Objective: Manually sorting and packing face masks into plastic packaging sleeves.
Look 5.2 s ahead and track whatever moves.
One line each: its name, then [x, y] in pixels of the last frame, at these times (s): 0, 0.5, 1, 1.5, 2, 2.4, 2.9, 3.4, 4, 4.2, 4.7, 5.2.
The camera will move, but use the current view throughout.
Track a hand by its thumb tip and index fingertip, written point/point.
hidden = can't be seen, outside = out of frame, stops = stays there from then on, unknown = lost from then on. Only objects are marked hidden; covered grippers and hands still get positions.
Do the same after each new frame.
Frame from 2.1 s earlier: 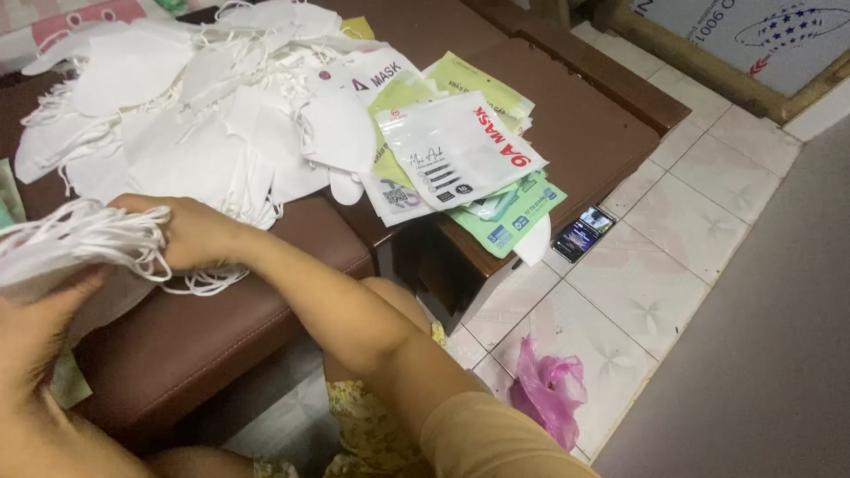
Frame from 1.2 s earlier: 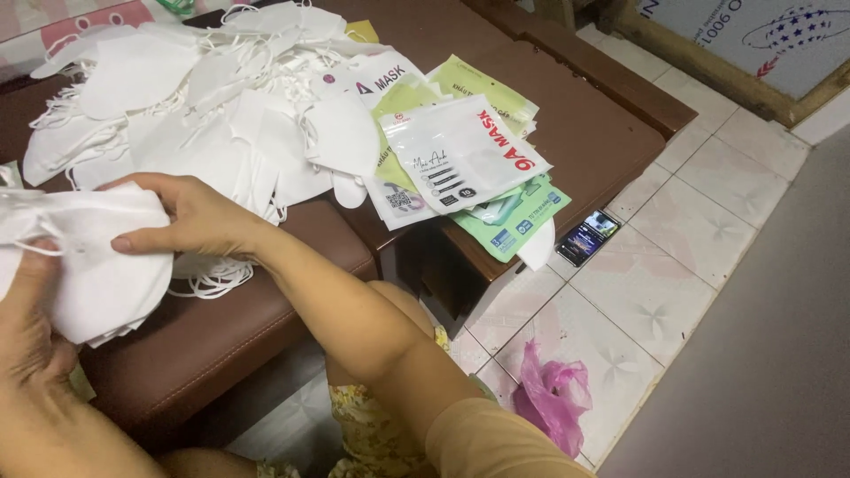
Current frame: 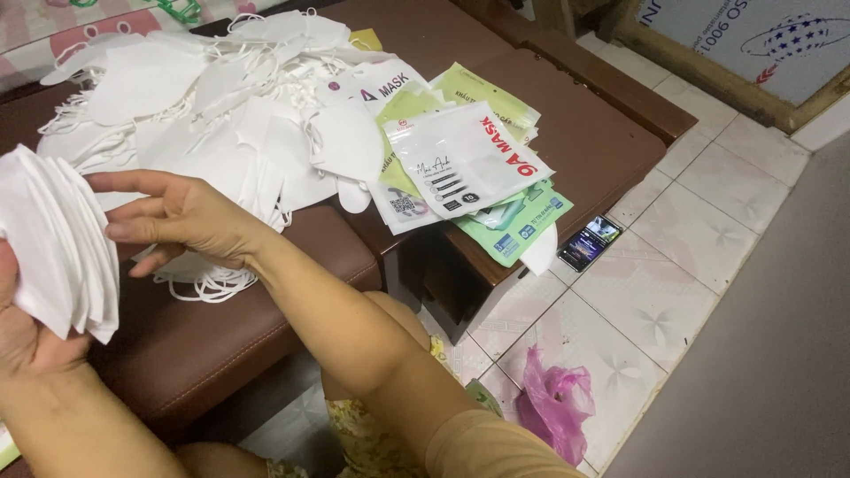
stack of white face masks: [56, 243] [62, 244] [59, 241] [49, 234] [42, 237] [37, 237] [35, 235] [43, 231] stops
left hand: [4, 249]/[46, 209] [0, 248]/[52, 197] outside/[46, 205] outside/[27, 208] outside/[22, 208] outside/[19, 209] outside/[21, 207] outside/[28, 211] outside/[30, 211] outside/[29, 205] outside/[28, 211] outside/[30, 213]
right hand: [120, 233]/[89, 179] [112, 226]/[92, 160] [116, 221]/[93, 172] [119, 213]/[113, 186] [100, 214]/[90, 207] [84, 230]/[78, 159] [75, 229]/[72, 156] [92, 207]/[92, 199] [98, 208]/[89, 193] [84, 222]/[83, 156] [86, 235]/[81, 197] [85, 275]/[75, 214]

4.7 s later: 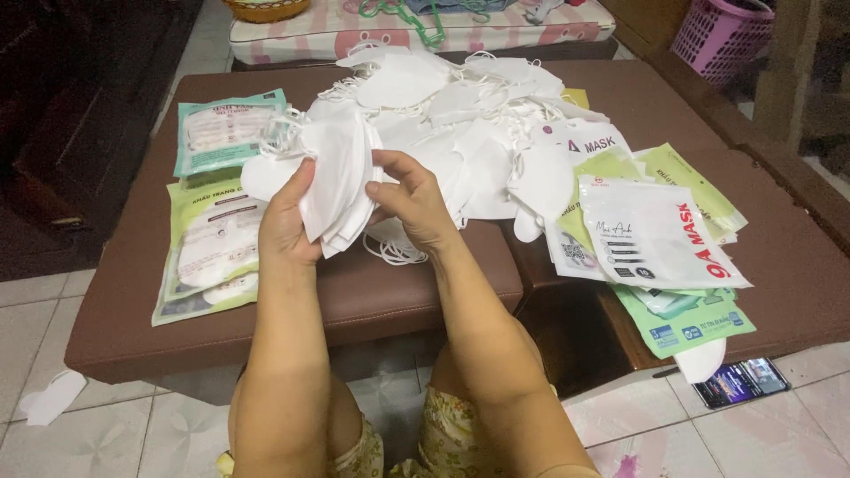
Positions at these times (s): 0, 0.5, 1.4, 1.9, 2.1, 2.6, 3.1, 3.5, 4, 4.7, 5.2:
stack of white face masks: [335, 177] [334, 174] [335, 175] [337, 176] [336, 176] [339, 177] [339, 178] [355, 177] [483, 114] [419, 167] [421, 164]
white sleeve with red 9A MASK lettering: [655, 234] [655, 234] [655, 234] [655, 234] [655, 234] [655, 234] [655, 234] [655, 234] [655, 234] [659, 231] [665, 199]
empty light green mask sleeve: [603, 170] [603, 170] [603, 170] [603, 170] [603, 170] [603, 170] [603, 170] [603, 170] [603, 170] [603, 170] [647, 218]
left hand: [309, 163]/[327, 158] [305, 161]/[324, 159] [308, 159]/[327, 157] [311, 161]/[328, 156] [312, 163]/[328, 158] [311, 161]/[327, 158] [314, 164]/[323, 159] [340, 172]/[316, 162] [386, 222]/[372, 203] [647, 312]/[642, 281] [576, 197]/[599, 187]
right hand: [366, 186]/[368, 160] [348, 212]/[357, 169] [364, 187]/[369, 162] [369, 182]/[375, 148] [369, 171]/[367, 160] [362, 182]/[375, 145] [366, 180]/[381, 140] [365, 189]/[381, 154] [488, 145]/[521, 128] [443, 177]/[458, 159] [448, 176]/[462, 159]

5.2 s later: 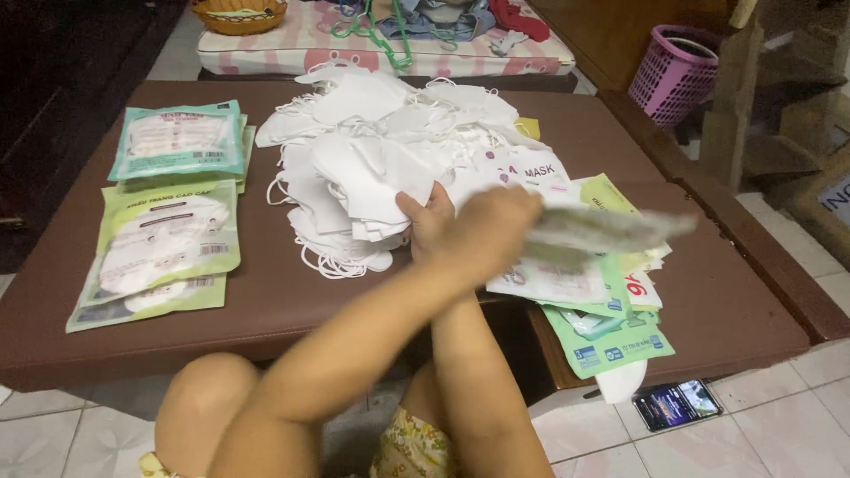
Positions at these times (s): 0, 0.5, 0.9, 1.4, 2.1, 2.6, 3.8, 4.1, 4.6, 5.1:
stack of white face masks: [375, 181] [327, 205] [331, 261] [411, 169] [422, 153] [383, 173] [380, 207] [377, 198] [373, 183] [372, 177]
white sleeve with red 9A MASK lettering: [598, 226] [471, 226] [471, 211] [290, 116] [313, 214] [298, 222] [292, 187] [277, 184] [278, 146] [295, 124]
empty light green mask sleeve: [584, 243] [465, 263] [473, 261] [576, 386] stops
left hand: [514, 220]/[534, 212] [412, 176]/[405, 208] [395, 199]/[400, 181] [286, 166]/[253, 131] [354, 221]/[343, 204] [363, 226]/[352, 217] [332, 203]/[334, 206] [333, 193]/[339, 189] [334, 195]/[336, 193] [346, 201]/[349, 199]
right hand: [399, 194]/[416, 179] [328, 225]/[339, 192] [338, 251]/[336, 208] [416, 181]/[432, 165] [433, 173]/[455, 156] [411, 186]/[426, 167] [398, 212]/[402, 187] [387, 196]/[396, 179] [385, 190]/[398, 180] [387, 186]/[396, 179]

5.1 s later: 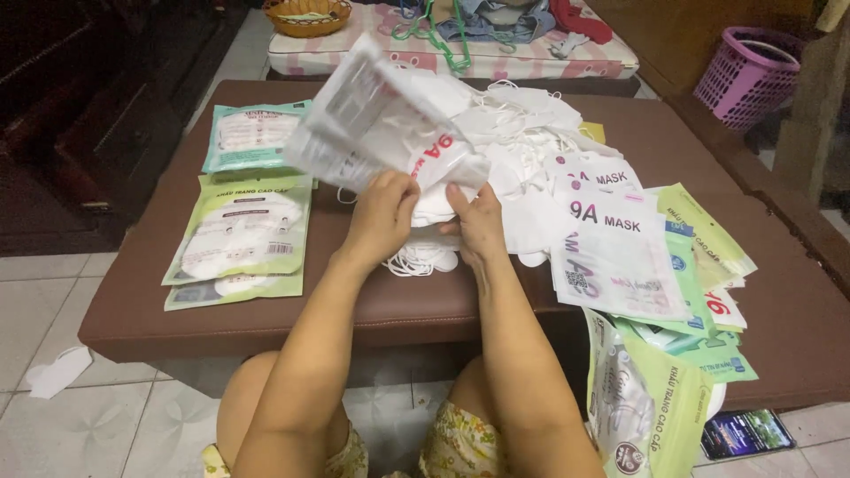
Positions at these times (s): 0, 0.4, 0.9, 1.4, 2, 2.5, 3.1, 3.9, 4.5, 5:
stack of white face masks: [436, 175] [438, 165] [450, 160] [425, 182] [433, 157] [422, 162] [414, 169] [402, 213] stops
white sleeve with red 9A MASK lettering: [375, 122] [393, 84] [399, 105] [369, 103] [429, 76] [403, 88] [382, 84] [352, 145] [348, 134] [372, 143]
left hand: [414, 198]/[417, 196] [377, 158]/[377, 159] [395, 186]/[399, 204] [406, 184]/[385, 161] [392, 171]/[398, 153] [417, 202]/[402, 155] [413, 195]/[387, 151] [341, 181]/[345, 175] [361, 183]/[353, 174] [378, 197]/[366, 182]
right hand: [451, 185]/[458, 179] [454, 180]/[459, 169] [467, 174]/[473, 170] [432, 185]/[436, 186] [450, 173]/[443, 177] [442, 180]/[440, 194] [435, 184]/[439, 198] [426, 218]/[426, 215] [423, 220]/[429, 201] [420, 228]/[423, 205]

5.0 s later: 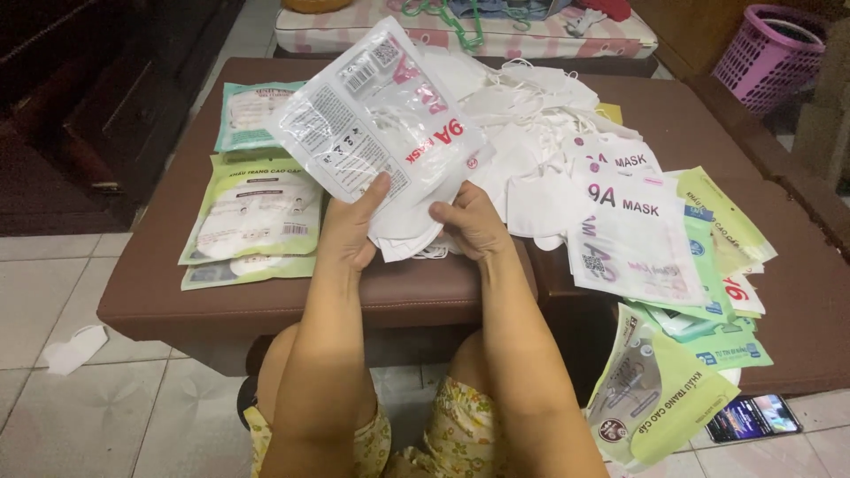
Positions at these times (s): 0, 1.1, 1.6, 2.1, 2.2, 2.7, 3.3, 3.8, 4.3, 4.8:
stack of white face masks: [409, 199] [406, 172] [408, 141] [401, 159] [399, 158] [398, 156] [399, 168] hidden hidden hidden
white sleeve with red 9A MASK lettering: [379, 122] [380, 132] [399, 124] [399, 152] [397, 151] [395, 149] [399, 175] [410, 215] [378, 189] [383, 175]
left hand: [385, 179]/[372, 163] [416, 203]/[391, 175] [415, 194]/[322, 160] [404, 201]/[395, 183] [402, 204]/[393, 183] [394, 198]/[397, 189] [437, 216]/[443, 209] [421, 220]/[370, 141] [330, 174]/[323, 180] [148, 174]/[146, 181]
right hand: [428, 211]/[431, 188] [423, 199]/[429, 190] [437, 180]/[445, 183] [421, 195]/[430, 196] [419, 198]/[427, 199] [409, 205]/[419, 193] [437, 184]/[444, 186] [452, 226]/[433, 218] [449, 213]/[459, 159] [411, 183]/[420, 171]

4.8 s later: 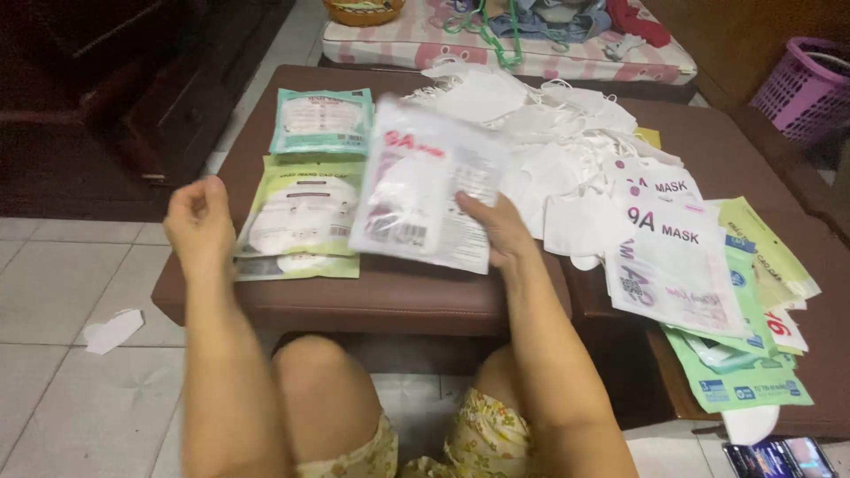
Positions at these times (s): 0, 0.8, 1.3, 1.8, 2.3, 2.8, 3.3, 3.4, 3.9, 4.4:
white sleeve with red 9A MASK lettering: [428, 189] [316, 220] [299, 195] [312, 188] [324, 101] stops
light green filled mask packs: [300, 216] [300, 216] [255, 108] [296, 112] [314, 142] [325, 149] stops
left hand: [213, 180]/[209, 186] [304, 208]/[276, 221] [285, 196]/[218, 152] [315, 221]/[284, 196] [318, 103]/[289, 113] [261, 72]/[241, 93] [454, 232]/[456, 215] [472, 240]/[474, 223] [480, 214]/[476, 213] [474, 216]/[468, 216]
right hand: [455, 198]/[463, 186] [324, 222]/[354, 215] [334, 226]/[343, 188] [339, 220]/[357, 188] [335, 101]/[367, 113] [382, 81]/[420, 96] [551, 290]/[547, 269] [573, 376]/[565, 361] outside [547, 470]/[583, 456]

